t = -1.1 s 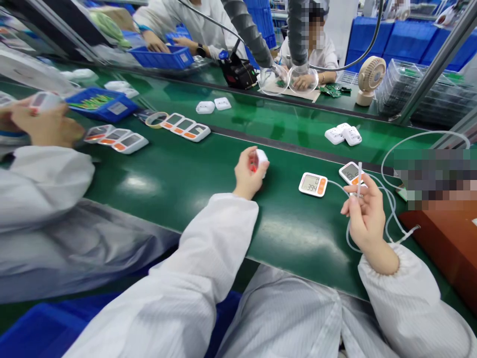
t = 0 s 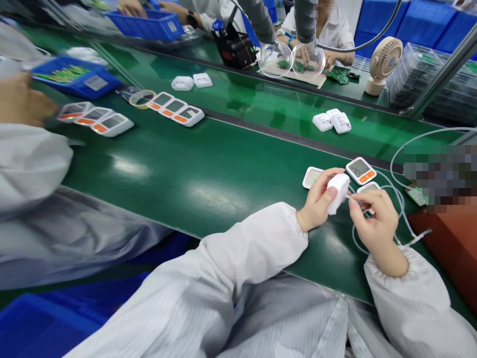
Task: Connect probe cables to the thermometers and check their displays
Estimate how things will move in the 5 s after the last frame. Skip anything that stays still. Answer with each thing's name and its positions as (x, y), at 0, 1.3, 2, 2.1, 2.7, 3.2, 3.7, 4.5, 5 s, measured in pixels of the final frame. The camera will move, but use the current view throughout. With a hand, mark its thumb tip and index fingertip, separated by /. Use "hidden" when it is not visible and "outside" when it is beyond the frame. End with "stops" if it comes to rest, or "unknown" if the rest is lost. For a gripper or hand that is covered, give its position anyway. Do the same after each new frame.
white digital thermometer with orange buttons: (338, 192) (338, 194) (339, 196) (339, 196) (339, 196) (337, 191) (335, 185) (357, 183) (358, 182)
left hand: (335, 190)/(344, 173) (339, 190)/(347, 176) (339, 191)/(351, 178) (340, 191)/(351, 178) (340, 193)/(350, 178) (343, 195)/(350, 177) (353, 190)/(335, 159) (353, 189)/(358, 176) (354, 191)/(358, 175)
right hand: (353, 199)/(349, 200) (348, 201)/(346, 205) (348, 201)/(346, 205) (348, 201)/(346, 205) (346, 201)/(345, 208) (344, 201)/(345, 207) (344, 200)/(350, 184) (354, 190)/(356, 179) (359, 192)/(374, 168)

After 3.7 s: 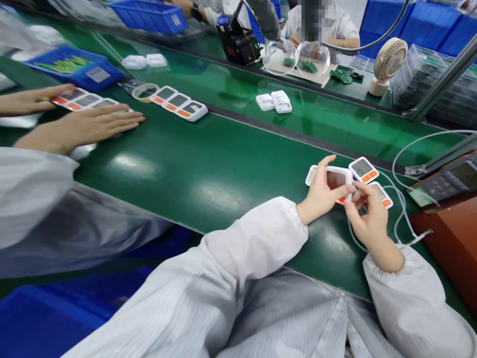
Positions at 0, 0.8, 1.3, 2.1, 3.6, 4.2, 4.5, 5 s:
white digital thermometer with orange buttons: (339, 184) (360, 181) stops
left hand: (357, 189)/(338, 158) (356, 188)/(361, 175) (357, 190)/(361, 174) (359, 191)/(358, 186) stops
right hand: (347, 199)/(353, 183) (357, 189)/(359, 178) (361, 191)/(377, 168) (360, 191)/(376, 167) (359, 191)/(372, 168) (357, 190)/(371, 168) stops

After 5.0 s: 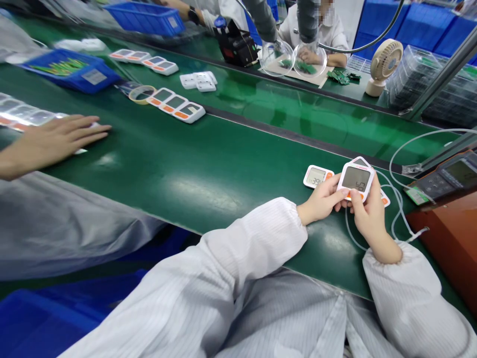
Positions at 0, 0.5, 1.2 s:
white digital thermometer with orange buttons: (356, 182) (364, 184) (331, 214)
translucent gray probe cable: (348, 228) (353, 228) (347, 191)
left hand: (353, 190)/(356, 181) (351, 187)/(357, 190) (321, 155)/(325, 161)
right hand: (351, 190)/(366, 169) (365, 190)/(384, 170) (330, 209)/(329, 202)

